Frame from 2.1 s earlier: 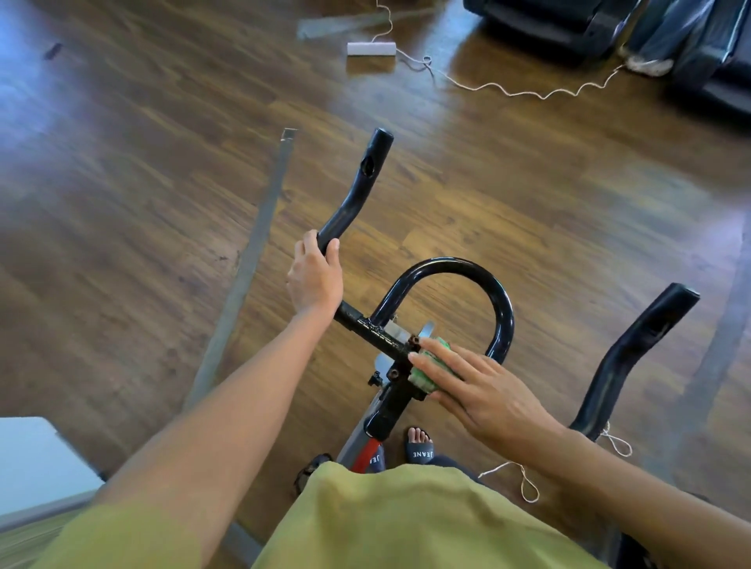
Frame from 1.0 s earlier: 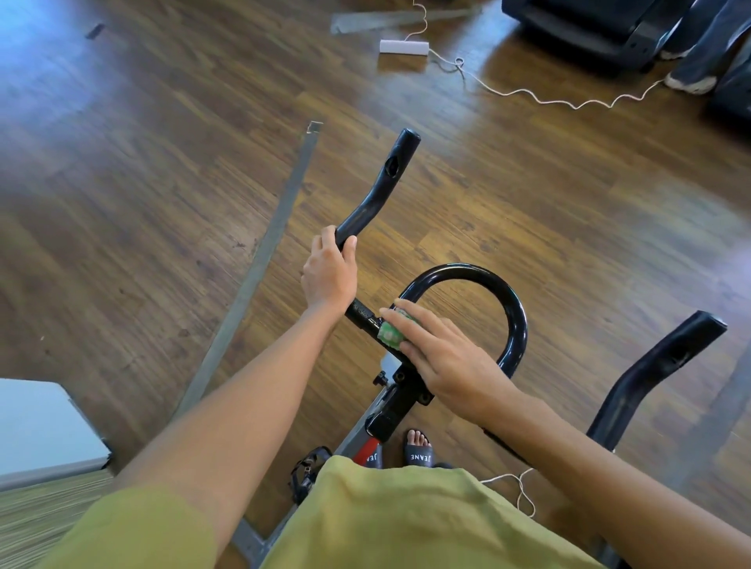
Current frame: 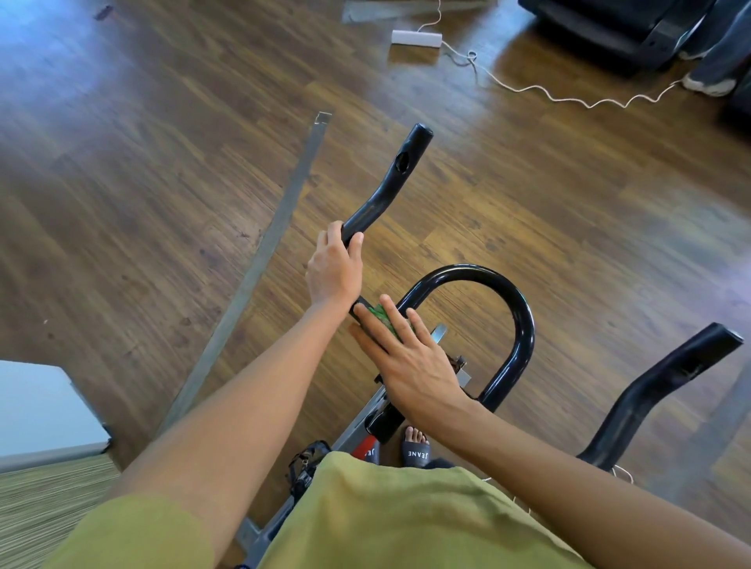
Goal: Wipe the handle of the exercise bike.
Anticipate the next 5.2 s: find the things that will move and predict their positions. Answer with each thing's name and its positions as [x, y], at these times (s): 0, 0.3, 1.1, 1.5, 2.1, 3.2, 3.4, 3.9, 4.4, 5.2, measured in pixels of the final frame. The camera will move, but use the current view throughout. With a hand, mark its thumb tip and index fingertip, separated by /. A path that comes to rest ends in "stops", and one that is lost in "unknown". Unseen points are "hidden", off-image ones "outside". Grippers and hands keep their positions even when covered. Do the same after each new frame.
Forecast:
folded green checked cloth: [380, 319] [393, 331] [365, 305] [324, 308] [337, 307] [373, 182] [402, 135] [409, 134] [401, 171] [342, 234]
left hand: [356, 233]/[341, 226] [356, 232]/[340, 225] [321, 263]/[315, 265] [326, 268]/[326, 283] [321, 263]/[322, 296] [391, 168]/[369, 188] [421, 124]/[403, 145] [434, 128]/[410, 118] [420, 166]/[386, 144] [358, 237]/[312, 216]
right hand: [391, 368]/[361, 324] [384, 353]/[367, 320] [365, 308]/[364, 297] [330, 318]/[309, 307] [388, 254]/[412, 282] [384, 248]/[405, 275] [386, 246]/[406, 274] [386, 246]/[408, 274] [386, 250]/[407, 275] [393, 256]/[411, 279]

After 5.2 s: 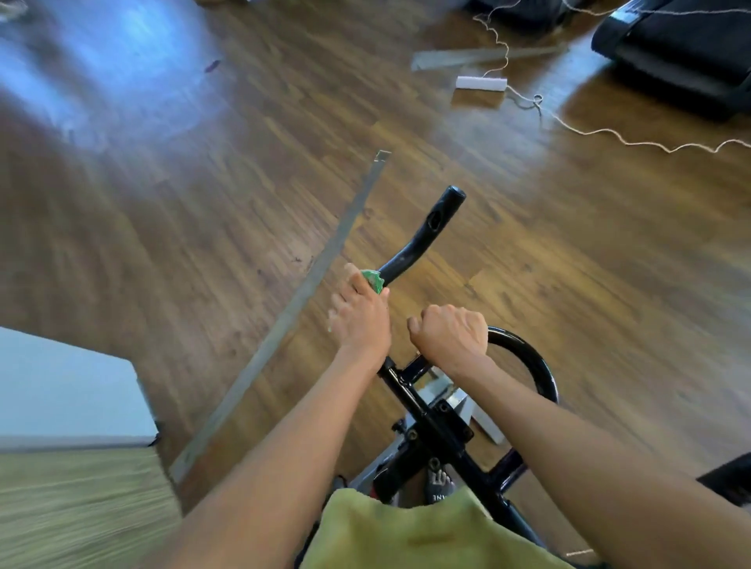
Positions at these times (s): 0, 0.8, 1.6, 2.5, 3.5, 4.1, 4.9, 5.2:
folded green checked cloth: [371, 283] [368, 336] [357, 287] [472, 251] [424, 250] [394, 281] [365, 316] [372, 321]
left hand: [386, 287]/[344, 263] [389, 341]/[331, 334] [372, 285]/[335, 271] [453, 199]/[443, 204] [445, 192]/[459, 188] [446, 194]/[464, 188] [447, 192]/[461, 186] [441, 189]/[457, 170]
right hand: [417, 308]/[434, 333] [417, 310]/[432, 333] [418, 288]/[420, 308] [484, 242]/[491, 218] [396, 245]/[445, 241] [365, 280]/[409, 284] [339, 330]/[376, 306] [364, 331]/[378, 314]

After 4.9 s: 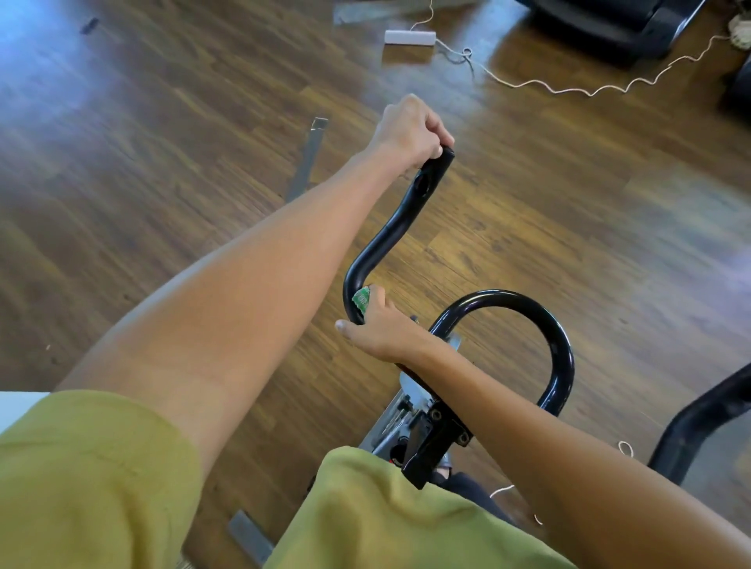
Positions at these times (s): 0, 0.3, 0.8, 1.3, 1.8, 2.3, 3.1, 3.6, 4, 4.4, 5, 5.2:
folded green checked cloth: [363, 300] [369, 304] [407, 286] [436, 317] [467, 293] [574, 351] [599, 397] [528, 407] [545, 389] [544, 396] [515, 352] [498, 349]
left hand: [433, 152]/[447, 143] [428, 149]/[442, 126] [358, 263]/[352, 249] [360, 269]/[360, 257] [356, 269]/[350, 252] [453, 294]/[452, 287] [450, 303]/[453, 314] [429, 311]/[430, 328] [430, 311]/[429, 335] [432, 314]/[430, 343] [406, 292]/[409, 283] [413, 294]/[416, 283]
right hand: [340, 320]/[370, 287] [365, 317]/[372, 295] [421, 293]/[391, 267] [424, 339]/[402, 321] [471, 307]/[453, 276] [540, 358]/[586, 339] [594, 403]/[635, 368] [542, 427]/[495, 402] [543, 443]/[511, 395] [542, 454]/[511, 398] [517, 339]/[504, 331] [507, 340]/[497, 334]

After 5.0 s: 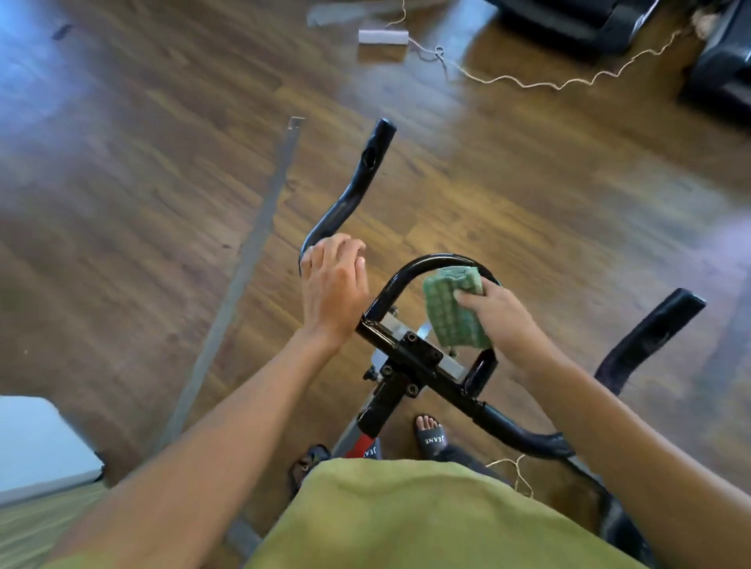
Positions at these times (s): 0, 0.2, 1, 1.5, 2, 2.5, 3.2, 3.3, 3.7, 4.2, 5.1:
folded green checked cloth: [455, 306] [442, 306] [411, 303] [462, 304] [448, 305] [478, 296] [437, 285] [430, 283] [454, 276] [484, 329] [553, 403]
left hand: [357, 259]/[360, 251] [366, 262]/[370, 254] [367, 257]/[369, 266] [477, 263]/[479, 252] [456, 307]/[457, 301] [493, 305]/[497, 311] unknown
right hand: [456, 293]/[445, 288] [450, 297]/[440, 291] [414, 307]/[411, 295] [464, 311]/[458, 272] [479, 247]/[480, 245] [495, 266]/[477, 273] [504, 271]/[482, 271] [503, 269]/[480, 271] [503, 269]/[479, 271] [501, 267]/[476, 269] [553, 392]/[548, 366]

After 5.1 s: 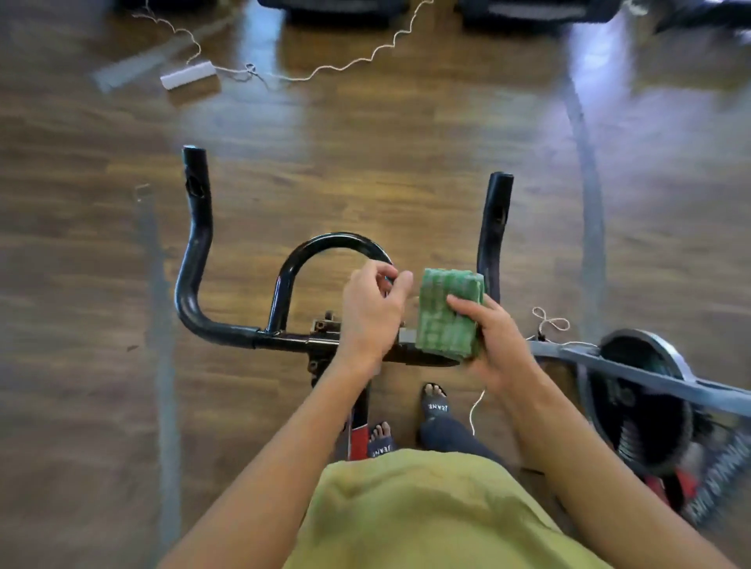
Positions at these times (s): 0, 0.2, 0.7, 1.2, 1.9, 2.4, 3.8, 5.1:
folded green checked cloth: [448, 312] [428, 308] [420, 356] [436, 351] [466, 330] [480, 303] [487, 235] [457, 348]
left hand: [407, 275]/[400, 276] [382, 275]/[380, 282] [386, 279]/[391, 309] [386, 281]/[391, 308] [380, 278]/[379, 278] [403, 258]/[399, 244] [405, 265]/[406, 266] [403, 266]/[403, 264]
right hand: [442, 303]/[432, 285] [431, 318]/[417, 299] [431, 370]/[411, 331] [428, 375]/[405, 346] [470, 337]/[460, 291] [466, 304]/[504, 274] [475, 242]/[516, 213] [472, 351]/[444, 314]

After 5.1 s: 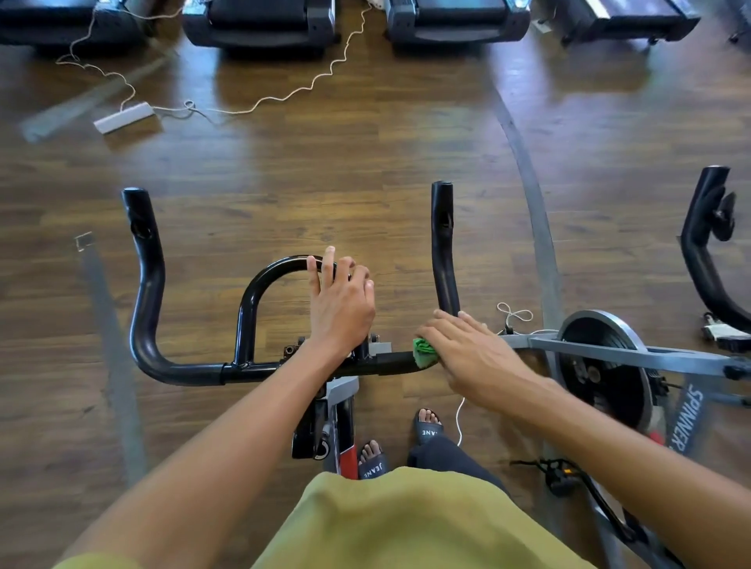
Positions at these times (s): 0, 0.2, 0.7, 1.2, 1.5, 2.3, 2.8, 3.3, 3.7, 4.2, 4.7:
folded green checked cloth: [426, 351] [417, 347] [536, 280] [734, 298] outside [667, 216] [699, 181] [685, 201] [686, 218] [685, 230] [687, 262]
left hand: [364, 280]/[364, 278] [366, 280]/[363, 276] [480, 242]/[488, 237] outside/[735, 271] outside [684, 196]/[675, 199] [741, 143]/[707, 185] [707, 177]/[706, 198] [709, 197]/[706, 219] [703, 210]/[696, 236] [700, 241]/[696, 269]
right hand: [440, 352]/[409, 320] [422, 350]/[403, 328] [539, 260]/[511, 256] [740, 285]/[719, 274] outside [694, 211]/[719, 188] [726, 196]/[729, 164] [722, 182]/[719, 167] [721, 183]/[717, 168] [721, 181]/[725, 164] [737, 187]/[727, 164]

